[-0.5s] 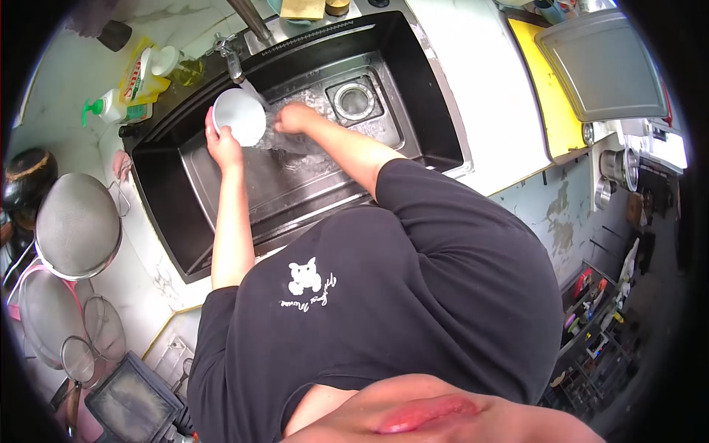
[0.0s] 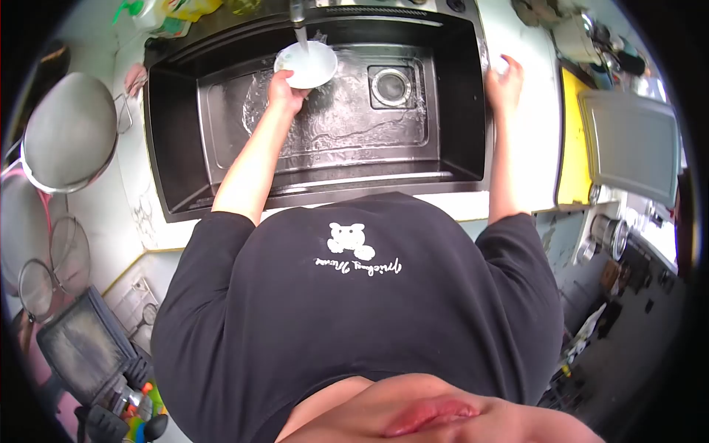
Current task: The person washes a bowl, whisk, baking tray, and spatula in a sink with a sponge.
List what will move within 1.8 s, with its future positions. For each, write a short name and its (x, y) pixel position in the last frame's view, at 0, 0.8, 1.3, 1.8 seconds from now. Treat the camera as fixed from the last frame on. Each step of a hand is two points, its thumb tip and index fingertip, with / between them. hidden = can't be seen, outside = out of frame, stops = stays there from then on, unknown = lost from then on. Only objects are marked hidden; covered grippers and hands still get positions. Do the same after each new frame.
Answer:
small white bowl: (306, 64) (286, 63) (366, 59) (555, 99)
left hand: (291, 72)/(294, 65) (257, 71)/(287, 64) (305, 44)/(308, 49) outside
right hand: (494, 71)/(502, 56) (289, 61)/(304, 44) (371, 70)/(388, 35) (565, 109)/(568, 107)

